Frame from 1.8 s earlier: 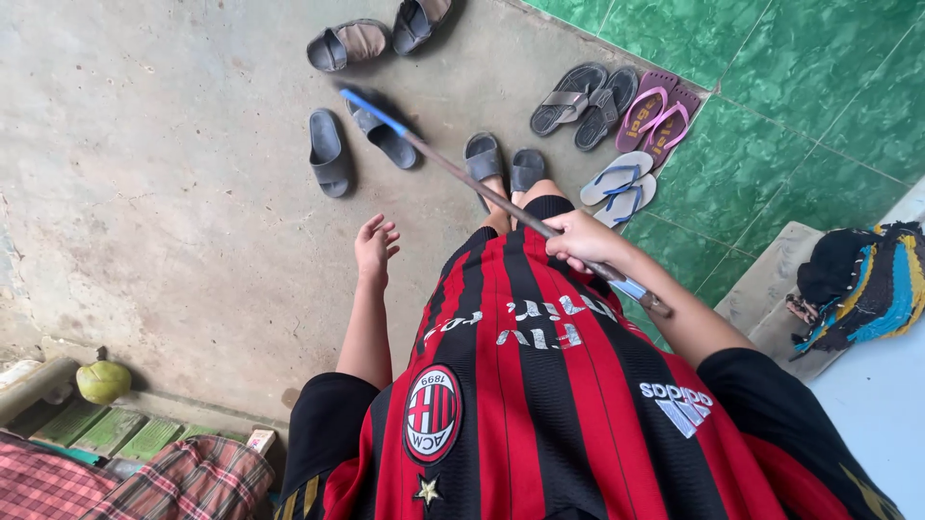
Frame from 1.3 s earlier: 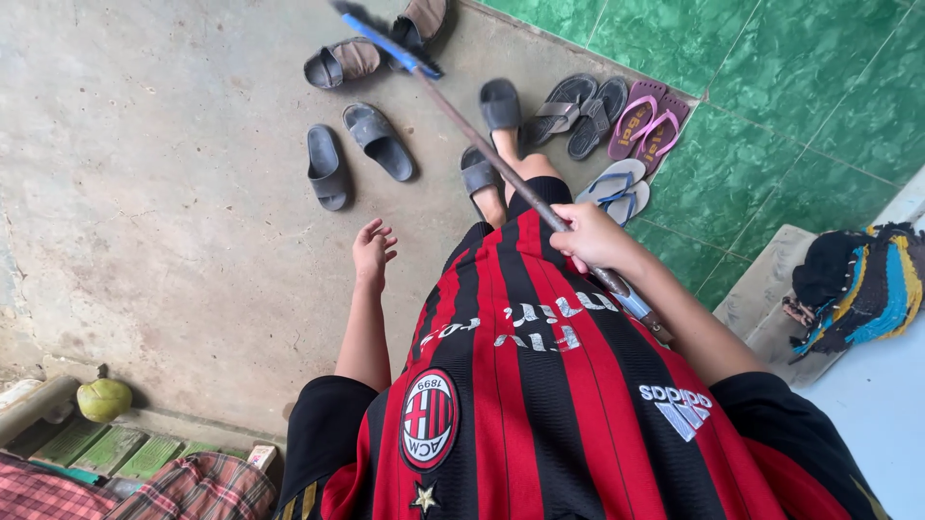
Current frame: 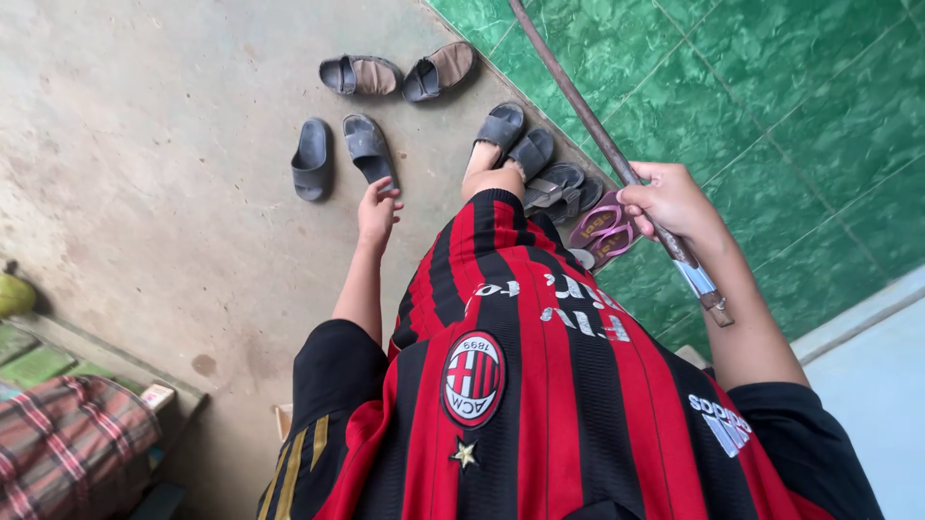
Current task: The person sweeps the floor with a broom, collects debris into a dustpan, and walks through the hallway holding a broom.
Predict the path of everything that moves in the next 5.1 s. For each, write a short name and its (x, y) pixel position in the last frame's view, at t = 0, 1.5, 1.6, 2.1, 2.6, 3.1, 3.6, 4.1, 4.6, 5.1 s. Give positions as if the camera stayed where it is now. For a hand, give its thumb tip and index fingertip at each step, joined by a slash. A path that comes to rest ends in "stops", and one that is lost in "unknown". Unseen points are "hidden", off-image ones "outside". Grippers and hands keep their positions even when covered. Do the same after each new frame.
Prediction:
broom with wooden handle and blue head: (585, 116) (518, 52) (518, 52) (522, 48) (548, 55) (545, 58) (493, 104) (444, 54) (496, 60) (439, 86)
left hand: (387, 203)/(389, 179) (393, 192)/(384, 171) (396, 196)/(386, 173) (397, 201)/(384, 179) (367, 199)/(351, 177) (380, 229)/(366, 210) (354, 279)/(336, 261) (364, 250)/(346, 229) (378, 223)/(366, 199) (362, 254)/(347, 233)
right hand: (622, 197)/(615, 191) (547, 83)/(554, 83) (547, 83)/(554, 86) (550, 83)/(557, 85) (583, 92)/(589, 97) (576, 91)/(581, 93) (515, 138)/(523, 137) (486, 85)/(474, 83) (523, 88)/(510, 84) (473, 119)/(480, 119)

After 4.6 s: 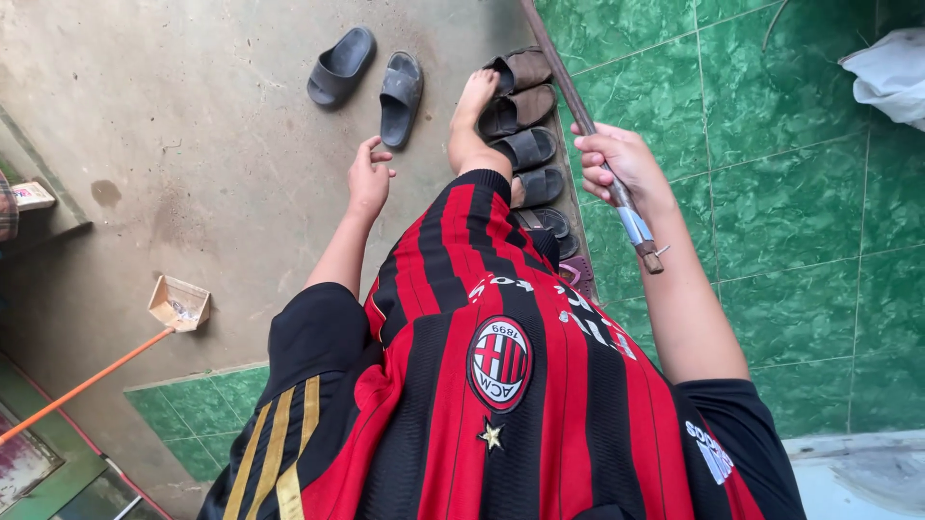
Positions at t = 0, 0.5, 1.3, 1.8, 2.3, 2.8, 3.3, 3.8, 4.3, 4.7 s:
broom with wooden handle and blue head: (574, 104) (513, 92) (373, 5) outside outside outside outside (264, 49) outside outside
left hand: (376, 168)/(378, 140) (343, 186)/(340, 159) (201, 231)/(200, 211) (184, 164)/(185, 141) (185, 149)/(186, 127) (187, 130)/(182, 107) (168, 144)/(171, 120) (97, 97)/(107, 72) (100, 31)/(115, 5) outside
right hand: (581, 142)/(572, 131) (524, 140)/(530, 143) (379, 54)/(381, 52) (246, 72)/(256, 71) outside outside (233, 33)/(237, 34) (246, 115)/(268, 124) (127, 68)/(126, 62) outside

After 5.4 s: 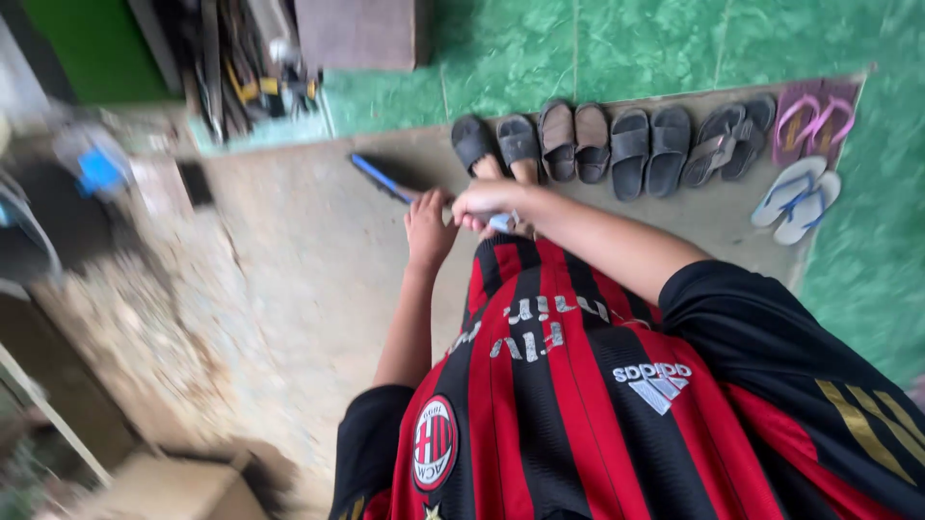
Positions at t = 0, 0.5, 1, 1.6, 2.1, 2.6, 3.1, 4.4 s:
broom with wooden handle and blue head: (431, 202) (430, 187) (596, 158) (824, 293) outside outside outside outside
left hand: (456, 215)/(449, 196) (441, 186)/(437, 187) (599, 164)/(591, 160) (814, 294)/(811, 283) outside outside outside (739, 402)/(732, 390)
right hand: (453, 220)/(463, 218) (443, 179)/(451, 190) (620, 155)/(610, 162) (923, 357)/(921, 354) outside outside outside outside

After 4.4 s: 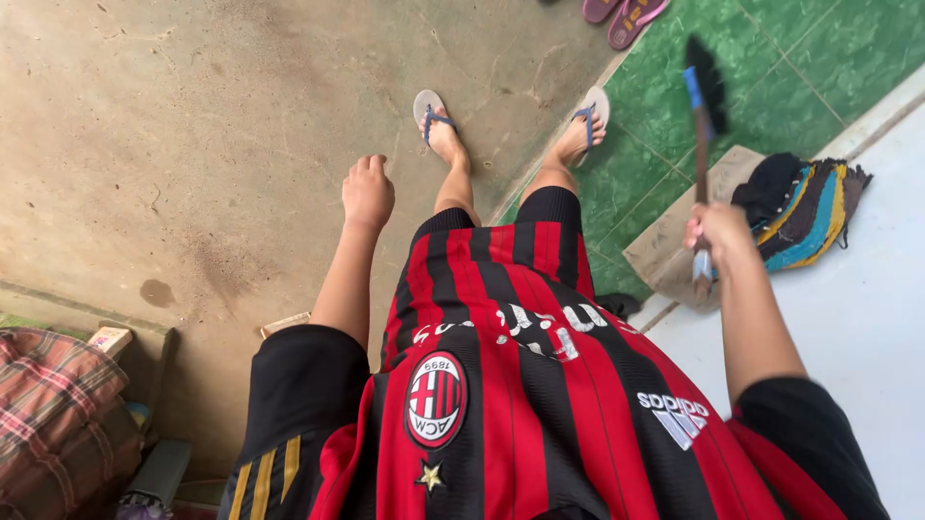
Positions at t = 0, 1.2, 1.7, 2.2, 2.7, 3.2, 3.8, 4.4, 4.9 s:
broom with wooden handle and blue head: (702, 166) (618, 261) (466, 290) (557, 296) (406, 380) (447, 349) (409, 338) (330, 271) (368, 127)
left hand: (381, 178)/(382, 159) (424, 352)/(420, 339) (413, 394)/(407, 384) (402, 383)/(397, 372) (359, 410)/(354, 400) (353, 412)/(349, 402) (333, 376)/(329, 365) (329, 315)/(324, 302) (288, 288)/(282, 275)
right hand: (693, 209)/(694, 211) (615, 298)/(625, 303) (488, 317)/(482, 305) (564, 336)/(568, 335) (425, 400)/(420, 389) (452, 370)/(457, 375) (443, 372)/(452, 377) (377, 305)/(378, 303) (413, 181)/(423, 184)

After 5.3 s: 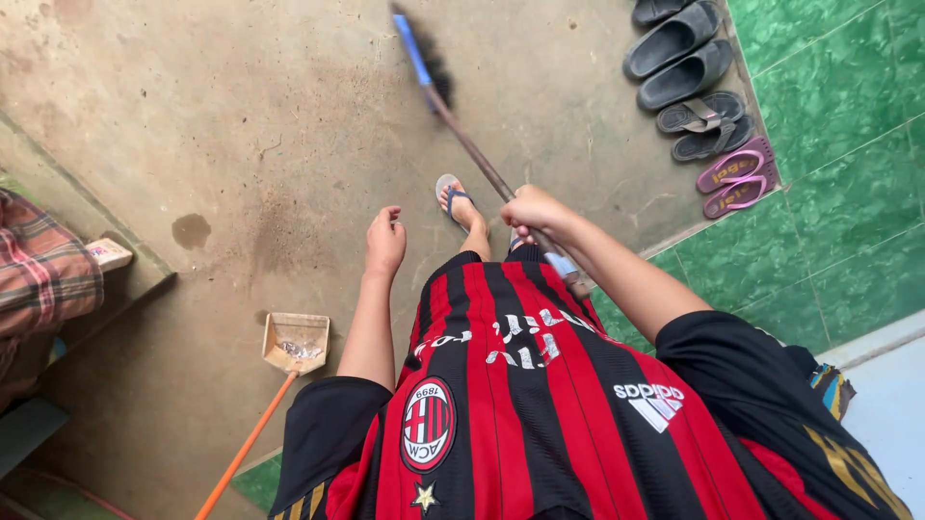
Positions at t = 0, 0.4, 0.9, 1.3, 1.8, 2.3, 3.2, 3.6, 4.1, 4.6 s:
broom with wooden handle and blue head: (477, 156) (596, 100) outside outside outside outside outside outside outside outside
left hand: (396, 224)/(396, 210) (405, 191)/(405, 176) (434, 120)/(432, 106) (478, 51)/(474, 36) (453, 24)/(447, 9) outside outside outside outside outside
right hand: (507, 219)/(515, 222) (618, 172)/(624, 172) (569, 68)/(577, 72) outside outside outside outside outside outside outside

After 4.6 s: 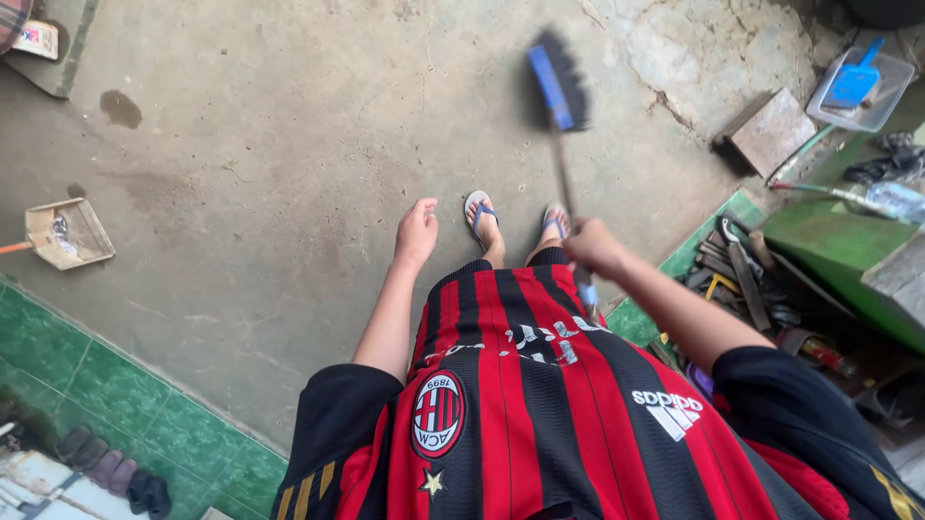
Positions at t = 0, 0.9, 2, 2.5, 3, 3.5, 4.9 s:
broom with wooden handle and blue head: (562, 170) outside outside outside outside outside (352, 152)
left hand: (430, 216)/(432, 201) (461, 135)/(453, 120) (335, 100)/(324, 89) (314, 101)/(302, 93) (288, 42)/(278, 45) (331, 70)/(316, 83) (441, 156)/(428, 172)
right hand: (563, 243)/(565, 236) (651, 3)/(654, 8) outside outside outside outside (338, 68)/(316, 46)

